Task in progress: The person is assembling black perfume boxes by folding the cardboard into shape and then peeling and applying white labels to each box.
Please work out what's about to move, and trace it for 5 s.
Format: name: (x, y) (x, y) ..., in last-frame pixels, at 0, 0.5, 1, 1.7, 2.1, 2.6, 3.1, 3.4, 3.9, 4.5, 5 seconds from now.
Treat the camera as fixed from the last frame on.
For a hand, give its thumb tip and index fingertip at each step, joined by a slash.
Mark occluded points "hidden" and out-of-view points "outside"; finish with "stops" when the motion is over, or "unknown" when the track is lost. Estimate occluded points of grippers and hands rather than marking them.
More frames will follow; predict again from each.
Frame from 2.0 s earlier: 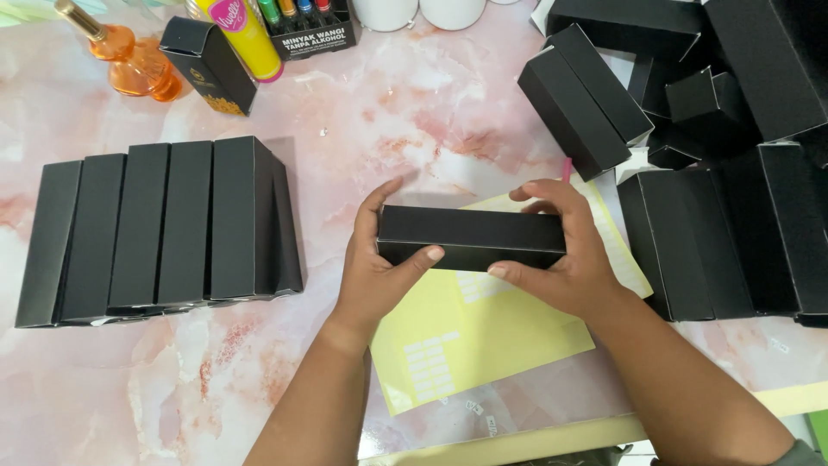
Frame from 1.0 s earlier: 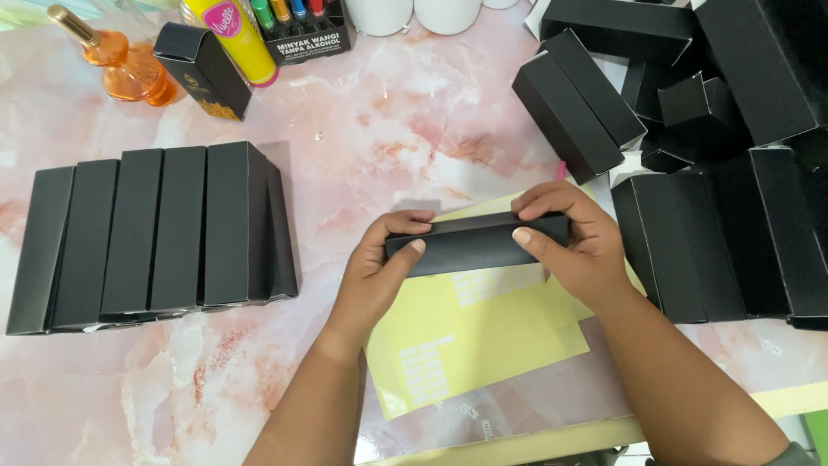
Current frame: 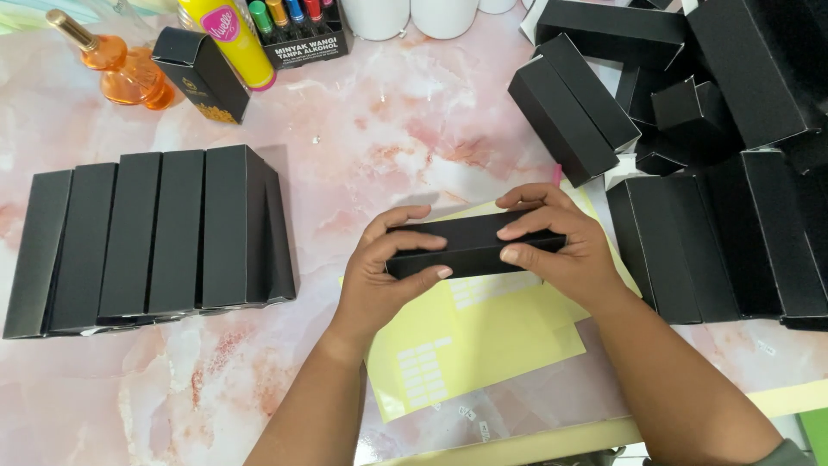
black cardboard perfume box: (475, 243) (478, 240) (517, 259) (472, 236) (462, 233) (458, 241) (468, 250) (462, 237) (462, 244) (452, 242) (466, 246)
left hand: (448, 272)/(438, 242) (455, 268)/(451, 250) (482, 298)/(434, 210) (457, 273)/(365, 191) (445, 269)/(366, 183) (408, 237)/(394, 219) (429, 249)/(413, 234) (443, 272)/(407, 243) (438, 277)/(402, 249) (427, 274)/(391, 248) (443, 277)/(410, 240)
right hand: (501, 252)/(503, 230) (482, 252)/(484, 248) (460, 294)/(455, 293) (513, 227)/(509, 243) (516, 235)/(526, 178) (511, 260)/(536, 198) (513, 242)/(529, 198) (551, 203)/(555, 164) (610, 195)/(542, 164) (552, 208)/(545, 197) (589, 189)/(543, 166)

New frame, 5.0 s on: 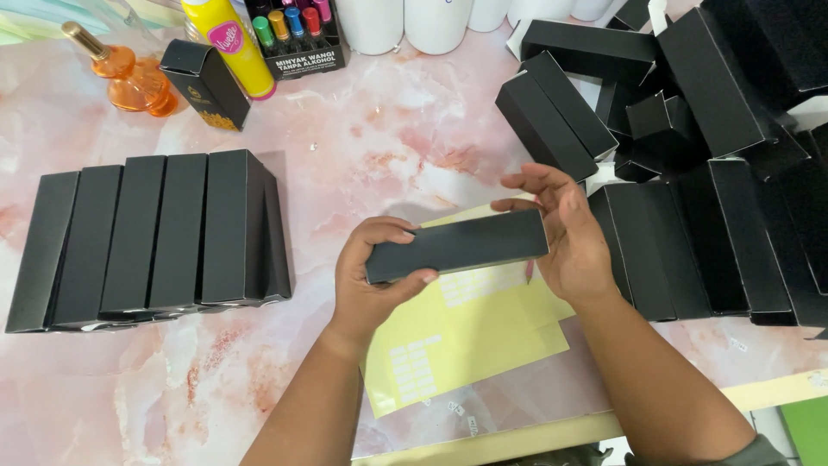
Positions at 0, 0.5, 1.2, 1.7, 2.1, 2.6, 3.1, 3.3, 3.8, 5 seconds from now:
black cardboard perfume box: (457, 245) (467, 243) (478, 247) (484, 248) (504, 257) (446, 228) (465, 247) (466, 233) (463, 239) (507, 248)
left hand: (435, 274)/(404, 239) (426, 257)/(419, 245) (453, 271)/(447, 243) (464, 282)/(400, 199) (475, 292)/(409, 209) (433, 264)/(367, 188) (447, 285)/(406, 217) (445, 309)/(390, 192) (436, 259)/(427, 247) (479, 284)/(391, 210)
right hand: (570, 191)/(529, 171) (495, 252)/(503, 235) (477, 252)/(480, 255) (474, 266)/(472, 270) (453, 289)/(450, 291) (515, 215)/(519, 219) (551, 226)/(527, 166) (539, 207)/(523, 205) (496, 249)/(500, 237) (443, 285)/(447, 291)

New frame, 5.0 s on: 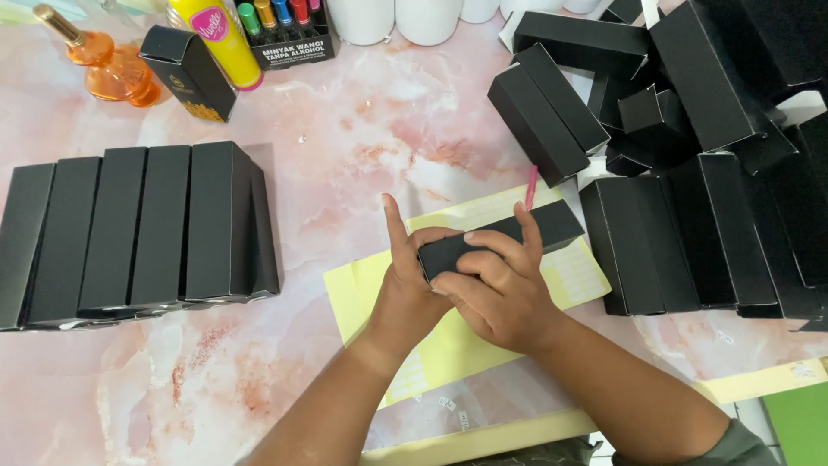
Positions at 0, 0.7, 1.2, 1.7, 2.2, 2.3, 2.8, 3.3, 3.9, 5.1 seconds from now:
black cardboard perfume box: (499, 243) (446, 222) (464, 240) (460, 234) (468, 236) (469, 239) (478, 217) (450, 226) (460, 225) (441, 234)
left hand: (472, 279)/(383, 205) (427, 261)/(325, 174) (444, 276)/(377, 187) (431, 251)/(425, 239) (447, 260)/(444, 251) (452, 261)/(450, 252) (415, 243)/(413, 238) (392, 225)/(396, 221) (392, 235)/(387, 191) (421, 253)/(378, 201)
right hand: (435, 281)/(440, 287) (521, 205)/(522, 206) (540, 195)/(512, 179) (479, 250)/(483, 230) (459, 253)/(457, 249) (460, 253)/(456, 255) (531, 214)/(568, 146) (526, 227)/(530, 168) (530, 212)/(516, 171) (502, 253)/(500, 189)

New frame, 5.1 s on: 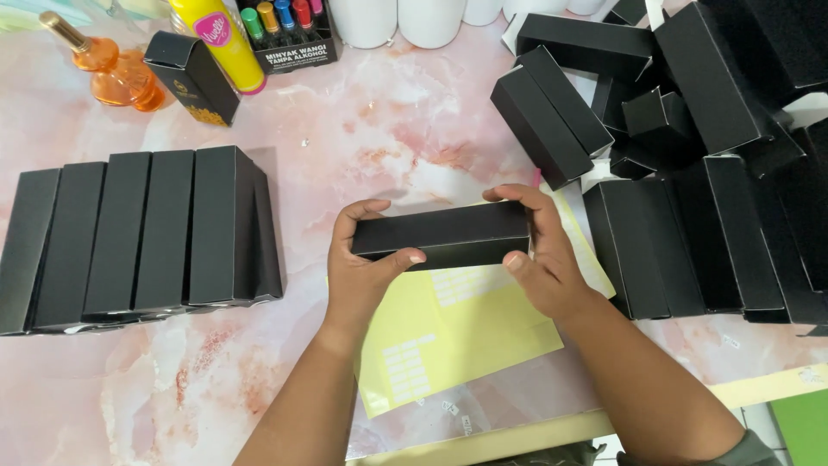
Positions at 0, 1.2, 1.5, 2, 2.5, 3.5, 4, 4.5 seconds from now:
black cardboard perfume box: (442, 237) (472, 229) (481, 228) (480, 226) (472, 242) (483, 225) (470, 242) (465, 237)
left hand: (422, 257)/(379, 204) (440, 259)/(437, 244) (444, 266)/(439, 238) (440, 271)/(435, 236) (438, 269)/(410, 252) (446, 267)/(438, 215) (466, 283)/(442, 194) (468, 282)/(448, 221)
right hand: (504, 256)/(502, 191) (463, 269)/(519, 184) (483, 258)/(501, 214) (482, 254)/(500, 216) (466, 268)/(478, 234) (478, 255)/(498, 211) (473, 267)/(493, 210) (502, 247)/(507, 241)

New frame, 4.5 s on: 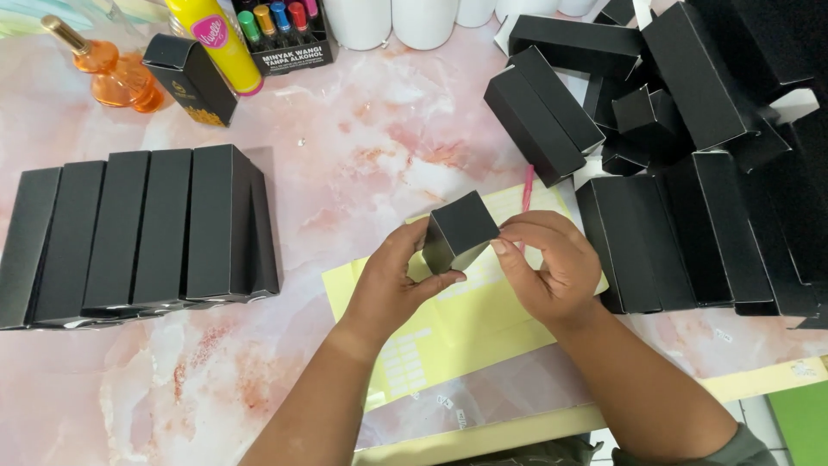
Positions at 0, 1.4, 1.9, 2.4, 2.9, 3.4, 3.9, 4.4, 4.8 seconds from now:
black cardboard perfume box: (459, 233) (462, 228) (467, 248) (475, 239) (471, 241) (467, 238) (469, 239) (468, 251) (457, 246)
left hand: (462, 277)/(443, 217) (466, 277)/(434, 224) (441, 272)/(435, 261) (439, 274)/(426, 264) (437, 278)/(428, 271) (429, 289)/(421, 278) (428, 283)/(422, 271) (460, 355)/(427, 276) (467, 315)/(415, 244)
right hand: (495, 242)/(500, 236) (461, 292)/(512, 173) (468, 279)/(485, 245) (479, 266)/(507, 227) (475, 267)/(502, 230) (472, 261)/(497, 219) (477, 269)/(497, 229) (473, 263)/(500, 207) (474, 242)/(499, 174)

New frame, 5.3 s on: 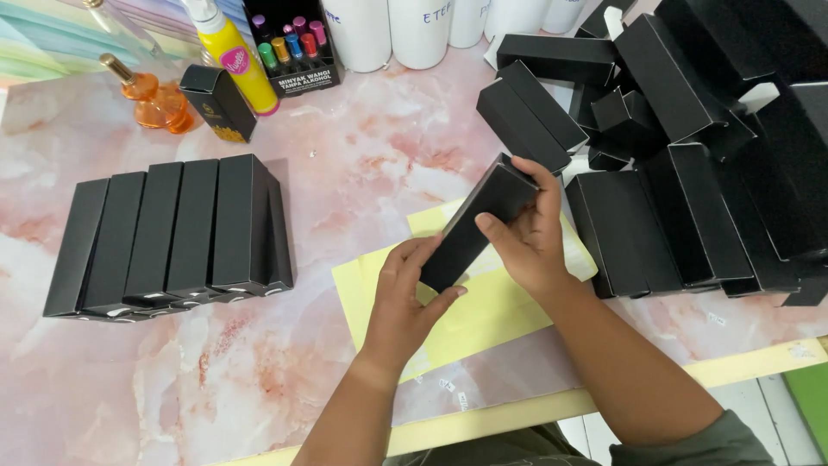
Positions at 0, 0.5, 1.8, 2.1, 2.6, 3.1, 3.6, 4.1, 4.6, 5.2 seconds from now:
black cardboard perfume box: (479, 223) (453, 211) (440, 225) (454, 229) (462, 231) (479, 239) (464, 246) (463, 239) (463, 230) (461, 228)
left hand: (461, 287)/(437, 230) (398, 238)/(378, 205) (368, 211)/(375, 199) (392, 225)/(414, 214) (404, 225)/(423, 223) (463, 281)/(455, 226) (466, 292)/(434, 228) (452, 265)/(437, 232) (443, 260)/(432, 246) (446, 274)/(435, 220)
right hand: (484, 218)/(520, 161) (523, 205)/(536, 172) (477, 248)/(508, 222) (483, 247)/(522, 194) (498, 236)/(525, 194) (468, 267)/(522, 195) (478, 270)/(484, 232) (492, 240)/(483, 208) (465, 254)/(472, 205) (463, 260)/(460, 215)

